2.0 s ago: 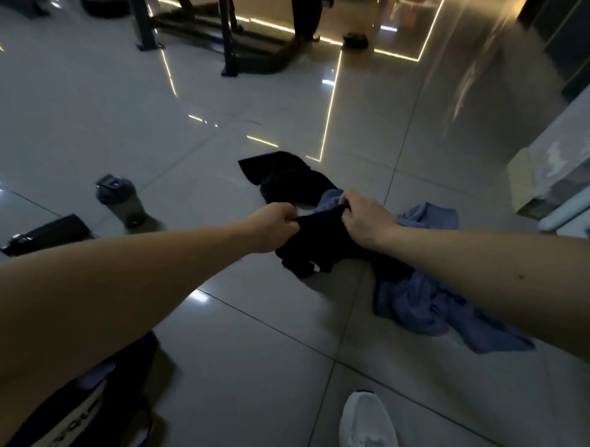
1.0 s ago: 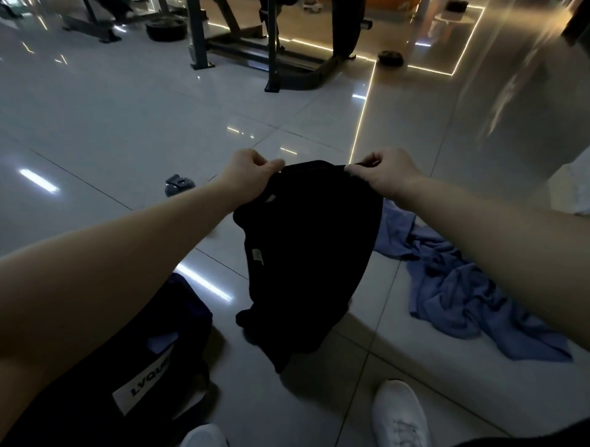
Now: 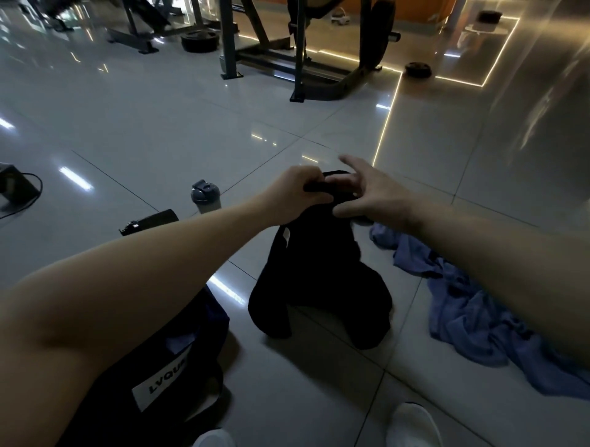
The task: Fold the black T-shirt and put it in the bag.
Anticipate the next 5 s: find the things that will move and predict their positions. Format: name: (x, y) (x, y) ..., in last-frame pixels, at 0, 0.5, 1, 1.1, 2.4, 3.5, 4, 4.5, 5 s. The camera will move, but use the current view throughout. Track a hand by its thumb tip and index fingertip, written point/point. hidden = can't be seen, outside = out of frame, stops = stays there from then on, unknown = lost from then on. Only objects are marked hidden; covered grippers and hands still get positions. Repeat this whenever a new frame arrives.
black T-shirt: (318, 263) (323, 267) (328, 260) (328, 260) (364, 200) (407, 276) (391, 315) (350, 292) (342, 291)
left hand: (327, 197)/(319, 194) (309, 249)/(303, 240) (284, 239)/(280, 243) (280, 218)/(275, 224) (257, 10)/(205, 18) unknown
right hand: (337, 213)/(338, 163) (339, 189)/(337, 195) (388, 180)/(382, 182) (393, 184)/(388, 181) outside/(589, 42) outside (560, 131)/(553, 127) (427, 198)/(424, 200) (390, 216)/(388, 223)

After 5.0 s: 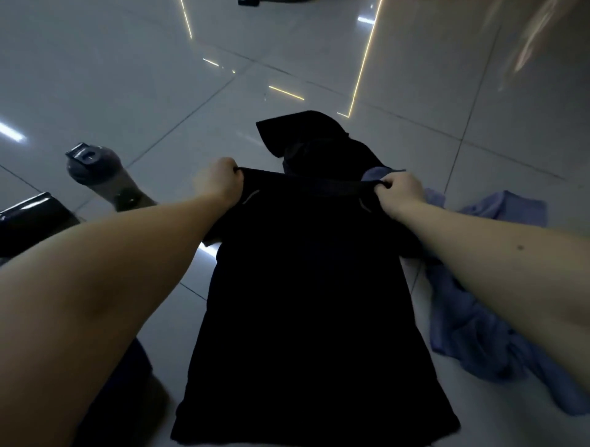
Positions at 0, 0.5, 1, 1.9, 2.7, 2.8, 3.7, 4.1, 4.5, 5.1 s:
black T-shirt: (312, 309) (311, 321) (310, 314) (318, 304) (309, 311) (309, 310) (310, 326) (315, 429) (314, 442) (299, 333)
left hand: (235, 169)/(232, 179) (238, 203)/(242, 202) (237, 180)/(232, 187) (277, 316)/(269, 315) (218, 435)/(231, 403) (214, 427)/(228, 404) (175, 396)/(197, 387) outside outside (186, 277)/(195, 274)
right hand: (381, 186)/(378, 195) (372, 223)/(365, 227) (392, 204)/(397, 217) (413, 345)/(429, 327) (432, 386)/(431, 360) (436, 380)/(428, 355) (488, 411)/(471, 399) outside (502, 386)/(531, 404) (408, 259)/(411, 266)

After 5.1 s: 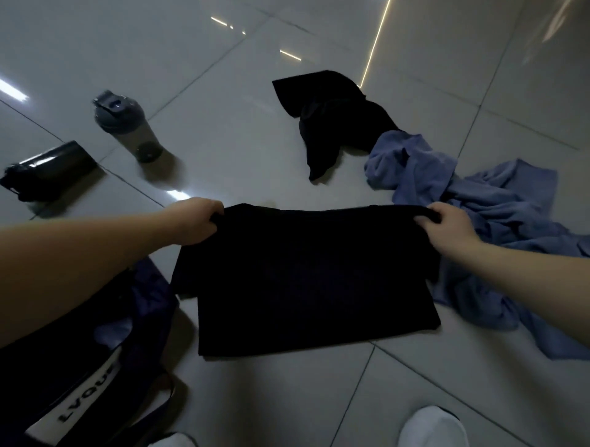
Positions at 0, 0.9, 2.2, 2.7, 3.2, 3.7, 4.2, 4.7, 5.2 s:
black T-shirt: (313, 277) (311, 267) (334, 257) (353, 280) (287, 274) (270, 272) (275, 271) (261, 272) (262, 271)
left hand: (211, 224)/(218, 221) (305, 276)/(316, 271) (426, 265)/(422, 249) (426, 229)/(418, 229) (307, 229)/(309, 228) (279, 248)/(264, 239) (293, 261)/(279, 259) (254, 262)/(240, 254) (266, 288)/(256, 275)
right hand: (417, 216)/(420, 223) (414, 286)/(430, 282) (402, 298)/(413, 300) (414, 290)/(411, 277) (330, 288)/(335, 242) (283, 314)/(279, 272) (288, 305)/(286, 291) (287, 299)/(281, 288) (298, 318)/(299, 308)

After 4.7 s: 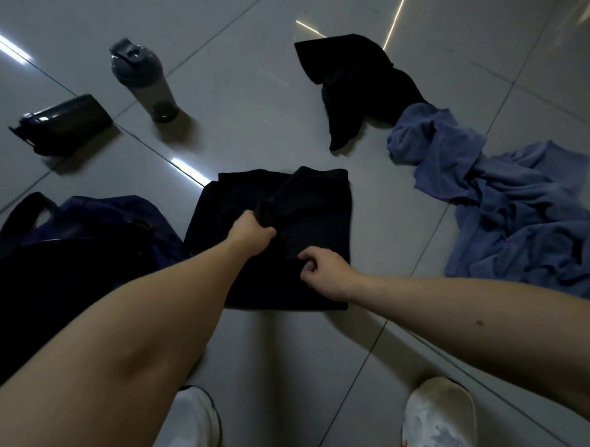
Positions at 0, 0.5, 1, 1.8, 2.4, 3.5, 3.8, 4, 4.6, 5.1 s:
black T-shirt: (279, 240) (281, 238) (270, 247) (292, 250) (319, 241) (322, 238) (323, 235) (321, 244) (319, 237) (308, 239)
left hand: (272, 230)/(258, 222) (284, 255)/(273, 243) (228, 230)/(221, 222) (253, 219)/(245, 209) (333, 259)/(310, 224) (295, 306)/(309, 275) (288, 298)/(295, 283) (308, 299)/(304, 284) (306, 219)/(283, 199) (297, 227)/(283, 215)
right hand: (305, 267)/(298, 257) (314, 287)/(315, 278) (284, 236)/(278, 226) (249, 182)/(259, 199) (338, 205)/(335, 208) (347, 309)/(327, 267) (347, 297)/(336, 281) (345, 297)/(332, 284) (338, 200)/(343, 202) (321, 244)/(317, 221)

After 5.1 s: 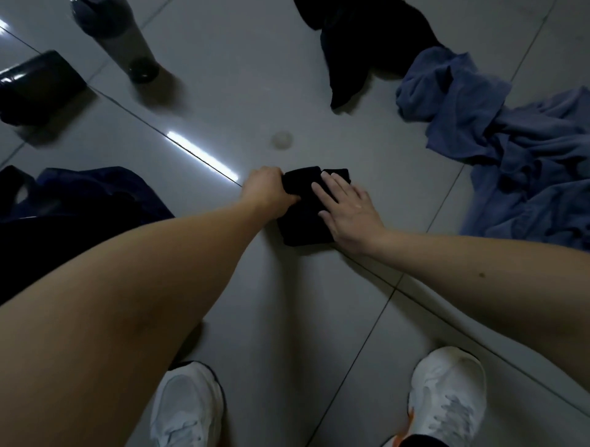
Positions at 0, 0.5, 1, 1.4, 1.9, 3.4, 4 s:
black T-shirt: (309, 207) (308, 197) (156, 198) outside outside (11, 302) (2, 304)
left hand: (296, 194)/(280, 182) (305, 192)/(294, 173) (122, 373)/(113, 250) outside outside outside outside
right hand: (323, 212)/(318, 187) (324, 162)/(311, 182) (107, 168)/(124, 189) outside outside/(28, 232) (46, 311)/(45, 295) (24, 324)/(31, 297)

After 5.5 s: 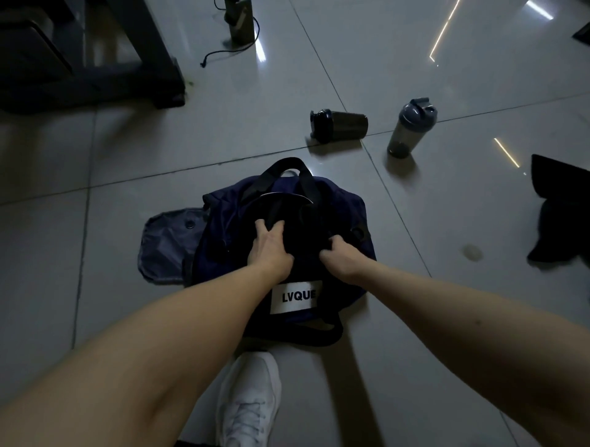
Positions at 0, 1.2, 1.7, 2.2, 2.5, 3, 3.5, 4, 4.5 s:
black T-shirt: (300, 235) (301, 234) (319, 231) (324, 233) (327, 233) (327, 233) (327, 236) (331, 225) hidden
left hand: (288, 256)/(281, 220) (295, 263)/(288, 221) (347, 264)/(337, 225) (355, 261)/(352, 223) (353, 259)/(343, 220) (364, 266)/(360, 234) (364, 270)/(367, 237) (362, 256)/(368, 241) (514, 257)/(513, 238)
right hand: (321, 255)/(327, 244) (347, 250)/(331, 206) (369, 239)/(362, 197) (377, 238)/(366, 196) (381, 242)/(369, 201) (389, 246)/(372, 206) (388, 248)/(373, 209) (384, 252)/(377, 213) (589, 292)/(589, 231)

